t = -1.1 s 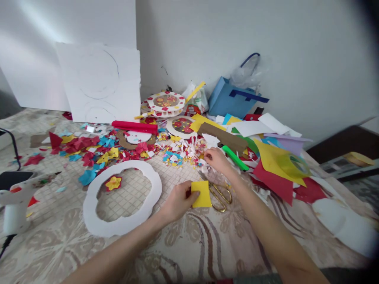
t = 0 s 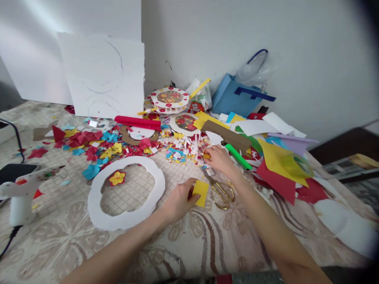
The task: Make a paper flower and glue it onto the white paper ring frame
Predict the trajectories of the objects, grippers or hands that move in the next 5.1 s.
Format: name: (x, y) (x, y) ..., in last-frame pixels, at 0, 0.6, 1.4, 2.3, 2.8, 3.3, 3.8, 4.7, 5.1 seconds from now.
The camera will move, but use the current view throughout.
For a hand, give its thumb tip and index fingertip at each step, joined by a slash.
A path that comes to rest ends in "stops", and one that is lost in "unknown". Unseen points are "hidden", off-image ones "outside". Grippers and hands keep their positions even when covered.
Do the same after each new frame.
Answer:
larger yellow paper square: (200, 193) (201, 194) (196, 188) (226, 158) stops
small yellow paper piece: (207, 156) (225, 147) (195, 179) (193, 171) (187, 167) (192, 169) (195, 173) stops
gold-handled scissors: (218, 190) (218, 190) (218, 190) (218, 190) (219, 191) (224, 166) (213, 164) (216, 169) (212, 171)
left hand: (197, 196)/(199, 185) (196, 195)/(197, 176) (197, 177)/(194, 185) (192, 173)/(190, 180) (189, 171)/(187, 175) (192, 173)/(192, 178) (197, 177)/(193, 180) (194, 176)/(191, 180) (195, 177)/(189, 180)
right hand: (207, 158)/(206, 156) (228, 147)/(228, 147) (205, 183)/(194, 179) (232, 159)/(233, 154) (231, 203)/(223, 192) (211, 174)/(214, 173) (200, 171)/(206, 168) (202, 173)/(206, 173) (199, 177)/(204, 175)

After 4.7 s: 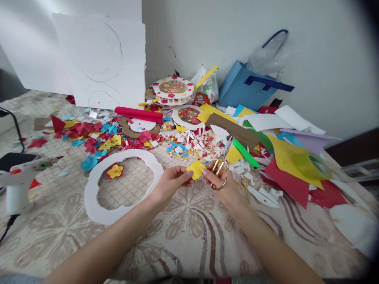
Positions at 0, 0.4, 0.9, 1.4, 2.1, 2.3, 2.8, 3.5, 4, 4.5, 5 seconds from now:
small yellow paper piece: (196, 170) (195, 169) (194, 171) (182, 155) (187, 160) (188, 160) (188, 161) (187, 161) (186, 161) (185, 162) (188, 166)
gold-handled scissors: (220, 166) (215, 168) (215, 169) (203, 178) (198, 185) stops
left hand: (196, 173)/(191, 177) (196, 173)/(190, 176) (195, 173)/(189, 176) (181, 159)/(177, 159) (186, 164)/(181, 162) (188, 165)/(183, 163) (188, 165)/(183, 163) (187, 166)/(183, 163) (187, 165)/(182, 163) (187, 165)/(182, 164) (190, 169)/(184, 168)
right hand: (204, 170)/(209, 169) (201, 174)/(206, 172) (200, 175)/(206, 173) (206, 181)/(200, 187) (200, 189)/(198, 197) (200, 189)/(199, 196) (200, 188)/(198, 196) (199, 188)/(198, 197) (199, 189)/(201, 199) (195, 189)/(202, 198) (199, 188)/(203, 198)

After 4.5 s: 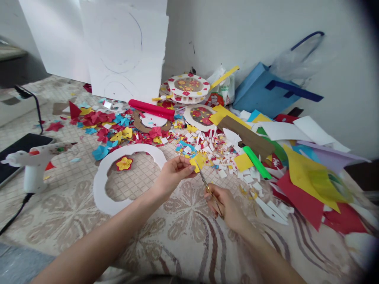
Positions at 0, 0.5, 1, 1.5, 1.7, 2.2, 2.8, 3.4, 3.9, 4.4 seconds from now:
small yellow paper piece: (196, 164) (198, 168) (197, 171) (186, 156) (178, 149) (173, 143) (202, 177) (205, 180) (195, 162) (197, 164)
gold-handled scissors: (208, 189) (209, 188) (213, 183) (216, 176) (200, 169) (204, 163) (221, 170) (220, 174) (221, 187) (215, 194)
yellow paper offcut: hidden hidden hidden (190, 172) (190, 172) (197, 165) (231, 162) stops
left hand: (197, 167)/(191, 166) (200, 172)/(194, 169) (200, 173)/(194, 169) (189, 157)/(183, 158) (182, 150)/(176, 152) (177, 145)/(171, 146) (205, 177)/(202, 176) (205, 184)/(206, 182) (195, 169)/(196, 163) (196, 171)/(198, 164)
right hand: (202, 193)/(208, 202) (207, 193)/(209, 203) (211, 184)/(209, 197) (205, 182)/(209, 182) (196, 176)/(199, 175) (202, 168)/(204, 169) (216, 171)/(216, 172) (209, 178)/(208, 181) (219, 191)/(219, 200) (209, 199)/(220, 207)

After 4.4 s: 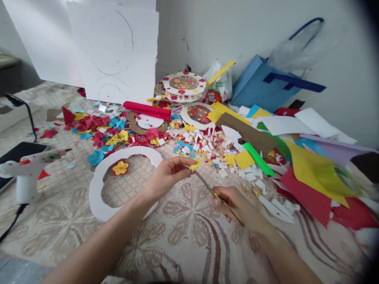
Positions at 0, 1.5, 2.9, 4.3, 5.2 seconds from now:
small yellow paper piece: (195, 165) (196, 168) (194, 165) (195, 171) (193, 176)
right hand: (208, 201)/(221, 208) (208, 201)/(222, 208) (215, 202)/(223, 209) (208, 201)/(223, 208) (212, 192)/(226, 202)

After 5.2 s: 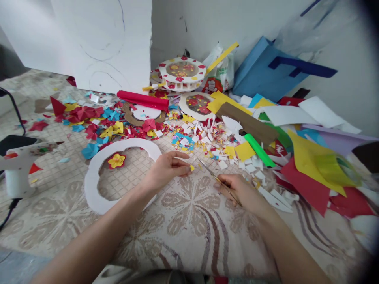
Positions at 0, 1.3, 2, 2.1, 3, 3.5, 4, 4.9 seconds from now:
small yellow paper piece: (192, 168) hidden hidden hidden hidden (186, 171) (184, 167) (189, 172)
gold-handled scissors: (217, 180) (209, 167) (210, 161) (206, 167) (205, 167) (197, 159) (236, 149) (199, 168)
left hand: (192, 169)/(189, 159) (190, 172)/(189, 169) (191, 168)/(188, 168) (189, 167)/(186, 168) (186, 173)/(188, 167) (186, 171)/(187, 166) (184, 168)/(185, 163) (187, 175)/(188, 166)
right hand: (211, 184)/(225, 193) (206, 174)/(211, 177) (201, 169)/(206, 170) (198, 174)/(204, 176) (199, 173)/(199, 173) (198, 165)/(201, 166) (229, 152)/(231, 156) (192, 174)/(194, 175)

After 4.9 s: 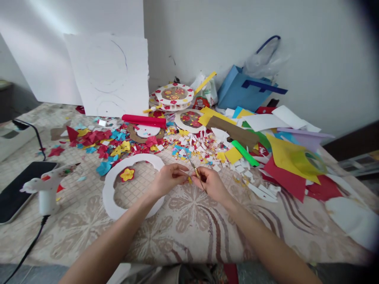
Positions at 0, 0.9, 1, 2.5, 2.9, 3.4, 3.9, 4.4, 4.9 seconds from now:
small yellow paper piece: (189, 177) (191, 173) (192, 173) (191, 174) (193, 175) (192, 174) (192, 173) (189, 170) (185, 165)
left hand: (189, 179)/(188, 172) (194, 176)/(191, 180) (194, 176)/(190, 179) (191, 169)/(190, 177) (194, 175)/(191, 180) (194, 174)/(191, 179) (193, 175)/(190, 178) (190, 170)/(187, 174) (185, 165)/(182, 168)
right hand: (192, 178)/(194, 179) (194, 174)/(196, 176) (194, 173)/(195, 176) (194, 176)/(195, 177) (195, 174)/(195, 176) (194, 175)/(195, 177) (193, 175)/(194, 177) (196, 171)/(197, 178) (192, 183)/(203, 190)

